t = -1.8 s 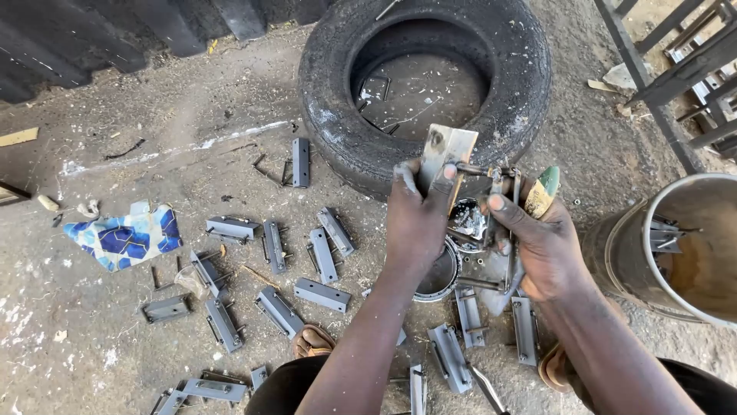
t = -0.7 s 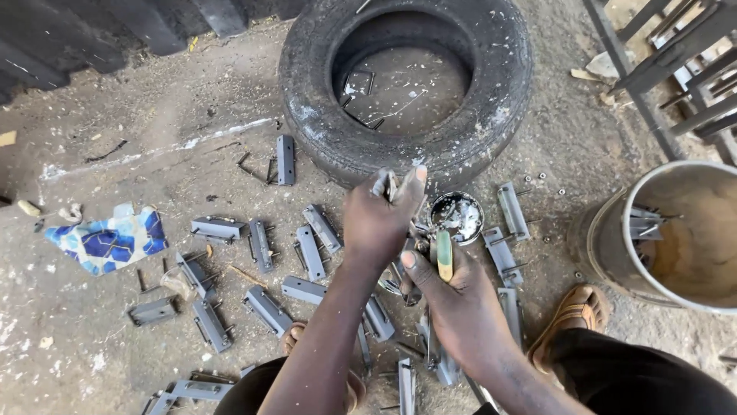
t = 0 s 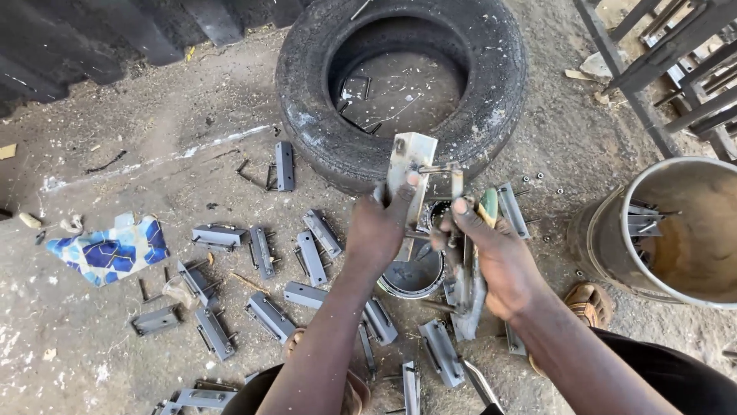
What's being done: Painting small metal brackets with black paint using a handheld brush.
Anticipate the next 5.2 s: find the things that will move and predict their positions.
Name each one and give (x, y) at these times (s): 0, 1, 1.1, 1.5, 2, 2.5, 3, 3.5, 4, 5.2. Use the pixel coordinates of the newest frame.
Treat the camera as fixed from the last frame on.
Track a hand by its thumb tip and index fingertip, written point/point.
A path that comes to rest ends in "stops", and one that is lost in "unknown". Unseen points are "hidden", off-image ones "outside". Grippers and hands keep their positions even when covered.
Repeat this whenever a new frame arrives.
metal angle bracket: (408, 184) (419, 175) (424, 179) (438, 185) (437, 186) (389, 188) (394, 186) (337, 214) (347, 206) (413, 206)
paintbrush with green-tipped wooden handle: (479, 254) (492, 246) (495, 249) (501, 257) (500, 250) (458, 259) (448, 251) (527, 225) (438, 168) (458, 236)
metal strap with bolts: (455, 225) (462, 216) (471, 237) (471, 245) (476, 242) (437, 258) (442, 227) (498, 205) (419, 150) (405, 157)
left hand: (414, 194)/(405, 216) (427, 184)/(418, 202) (433, 188)/(420, 216) (434, 200)/(404, 207) (451, 197)/(434, 226) (426, 183)/(400, 212) (436, 185)/(394, 206) (310, 171)/(331, 179) (313, 140)/(334, 167) (393, 176)/(398, 180)
right hand: (463, 213)/(445, 234) (460, 221)/(457, 229) (471, 210)/(460, 219) (474, 221)/(456, 241) (476, 209)/(462, 228) (426, 233)/(416, 254) (425, 252)/(427, 264) (494, 220)/(489, 229) (417, 165)/(420, 168) (417, 213)/(421, 212)

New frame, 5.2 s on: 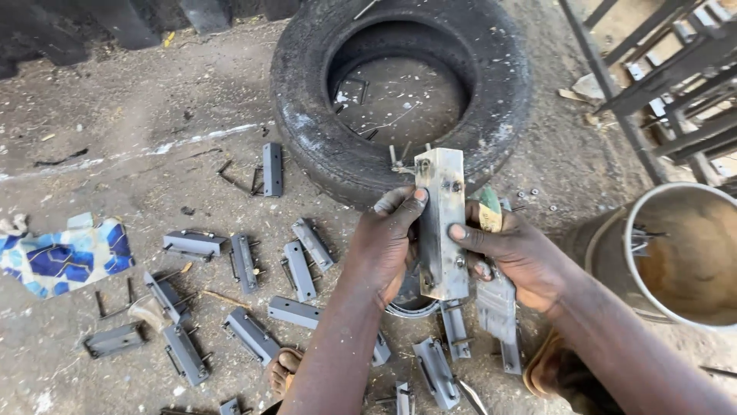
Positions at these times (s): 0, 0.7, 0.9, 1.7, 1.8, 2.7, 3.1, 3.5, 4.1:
metal angle bracket: (442, 224) (439, 185) (382, 177) (318, 142) (309, 143) (318, 157) (302, 126) (318, 116) (345, 151)
paintbrush with green-tipped wooden handle: (493, 259) (504, 243) (469, 237) (430, 269) (427, 267) (417, 261) (429, 262) (429, 262) (451, 261)
left hand: (423, 190)/(424, 194) (392, 199)/(406, 212) (350, 201)/(363, 215) (285, 178)/(311, 179) (277, 183)/(304, 181) (283, 188)/(304, 191) (274, 183)/(285, 166) (266, 179)/(280, 177) (315, 182)/(320, 187)
right hand: (447, 232)/(449, 231) (500, 179)/(473, 212) (468, 201)/(458, 239) (431, 272)/(432, 270) (425, 270)/(425, 266) (416, 280)/(415, 271) (428, 266)/(428, 261) (428, 263)/(427, 258) (447, 259)/(454, 257)

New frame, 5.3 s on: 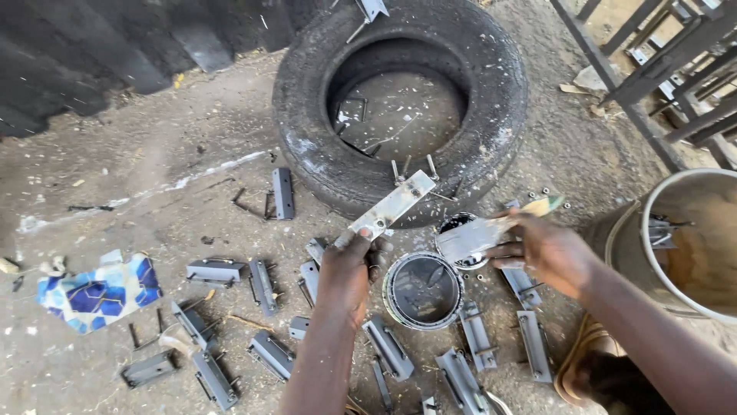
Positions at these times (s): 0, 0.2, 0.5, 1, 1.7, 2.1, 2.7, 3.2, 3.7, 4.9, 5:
metal angle bracket: (391, 207) (404, 207) (428, 205) (433, 207) (382, 204) (406, 192) (408, 172) (440, 169) (449, 169) (471, 193) (474, 195)
paintbrush with green-tipped wooden handle: (500, 225) (524, 201) (489, 194) (499, 186) (512, 171) (541, 150) (545, 129) (585, 119) (615, 116) (536, 143) (541, 137)
left hand: (366, 237)/(383, 246) (374, 230)/(385, 230) (401, 224)/(416, 229) (401, 223)/(415, 234) (360, 220)/(365, 225) (360, 223)/(367, 211) (374, 202)/(375, 198) (400, 197)/(408, 192) (399, 199)/(410, 208) (427, 217)/(440, 206) (427, 220)/(438, 206)
right hand: (511, 211)/(492, 217) (528, 208)/(524, 201) (491, 202)/(483, 184) (490, 190)/(487, 175) (512, 171)/(500, 163) (539, 159)/(536, 152) (540, 130)/(536, 118) (573, 124)/(576, 109) (598, 116)/(598, 103) (530, 147)/(524, 137) (535, 140)/(520, 124)

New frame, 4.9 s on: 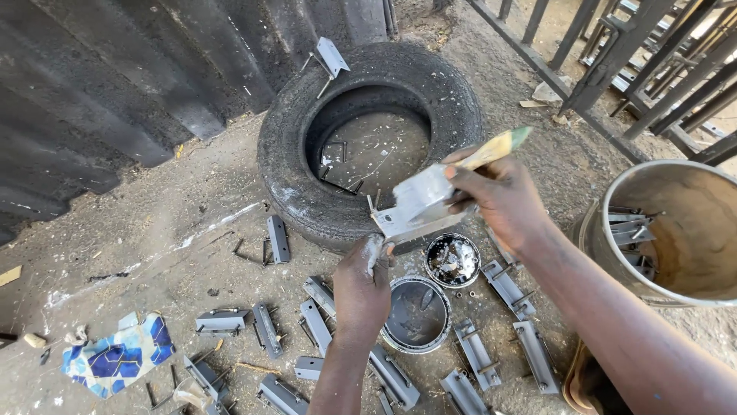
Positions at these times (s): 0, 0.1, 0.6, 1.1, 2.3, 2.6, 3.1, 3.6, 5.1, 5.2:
metal angle bracket: (415, 219) (418, 220) (409, 217) (403, 215) (413, 222) (413, 225) (408, 221) (408, 223) (409, 231) (408, 233)
paintbrush with green-tipped wooden handle: (457, 171) (454, 167) (458, 181) (459, 178) (474, 173) (458, 187) (486, 173) (485, 172) (448, 192) (445, 195)
left hand: (380, 245)/(391, 233) (381, 248)/(390, 234) (375, 246)/(385, 234) (378, 252)/(387, 246) (380, 258)/(383, 242) (381, 262)/(385, 240) (375, 254)/(382, 241) (374, 251)/(383, 244) (382, 248)/(392, 244) (381, 250)/(392, 247)
right hand: (450, 175)/(449, 166) (447, 170)/(438, 158) (453, 190)/(442, 178) (450, 183)/(440, 181) (470, 182)/(458, 176) (454, 202)/(440, 191) (483, 183)/(472, 170) (487, 186)/(474, 172) (440, 200)/(431, 189) (438, 201)/(426, 191)

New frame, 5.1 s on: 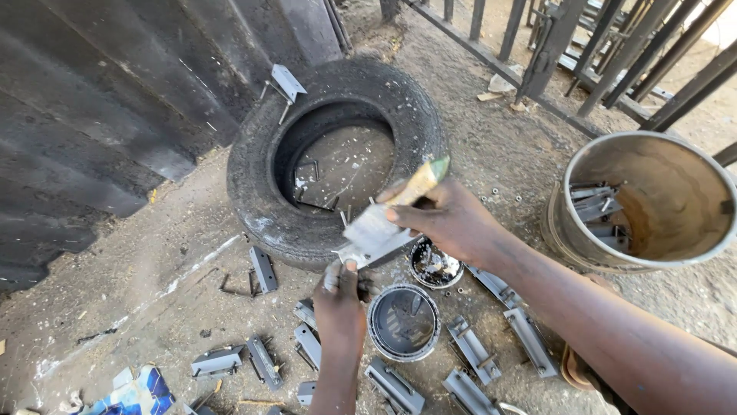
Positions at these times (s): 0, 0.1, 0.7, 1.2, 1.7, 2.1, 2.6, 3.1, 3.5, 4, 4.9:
metal angle bracket: (375, 246) (375, 247) (365, 236) (350, 238) (369, 237) (363, 246) (360, 253) (380, 287) hidden hidden (316, 287)
paintbrush with green-tipped wooden handle: (397, 205) (394, 208) (427, 183) (400, 215) (416, 194) (391, 222) (431, 185) (397, 271) (391, 281) (385, 303) (406, 287)
left hand: (351, 267)/(361, 261) (350, 269)/(361, 264) (330, 266)/(335, 263) (320, 276)/(326, 270) (338, 273)/(343, 269) (340, 273)/(342, 268) (344, 283)/(350, 278) (379, 295)/(374, 288) (380, 293)/(380, 279) (384, 286)/(392, 308) (302, 312)/(305, 319)
right hand: (390, 215)/(382, 204) (388, 215)/(377, 207) (422, 192)/(415, 186) (398, 233)/(394, 211) (415, 208)/(407, 194) (393, 242)/(375, 226) (438, 207)/(428, 196) (411, 267)/(405, 268) (409, 275)/(409, 273) (402, 303)/(393, 293) (394, 293)/(411, 292)

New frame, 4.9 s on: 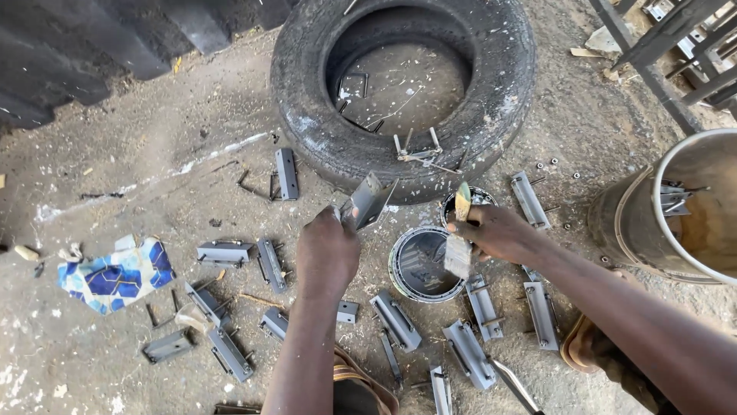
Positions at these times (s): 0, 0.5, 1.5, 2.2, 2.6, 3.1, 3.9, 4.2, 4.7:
metal angle bracket: (367, 202) (327, 186) (364, 179) (381, 179) (425, 182) (440, 189) (437, 197) (431, 200) (428, 195)
paintbrush with green-tipped wooden handle: (461, 228) (423, 250) (424, 251) (483, 213) (510, 173) (497, 166) (514, 159) (491, 177) (483, 194)
left hand: (349, 223)/(346, 232) (311, 215)/(315, 221) (341, 210)/(349, 212) (345, 217)/(343, 206) (389, 213)/(389, 208) (402, 215)/(399, 218) (389, 221)/(389, 208) (385, 223)/(391, 215) (382, 217)/(383, 217)
right hand: (448, 231)/(461, 235) (416, 257)/(424, 253) (419, 255)/(423, 251) (483, 204)/(490, 193) (511, 175)/(500, 161) (495, 162)/(487, 159) (503, 167)/(504, 160) (489, 186)/(481, 173) (491, 203)/(483, 190)

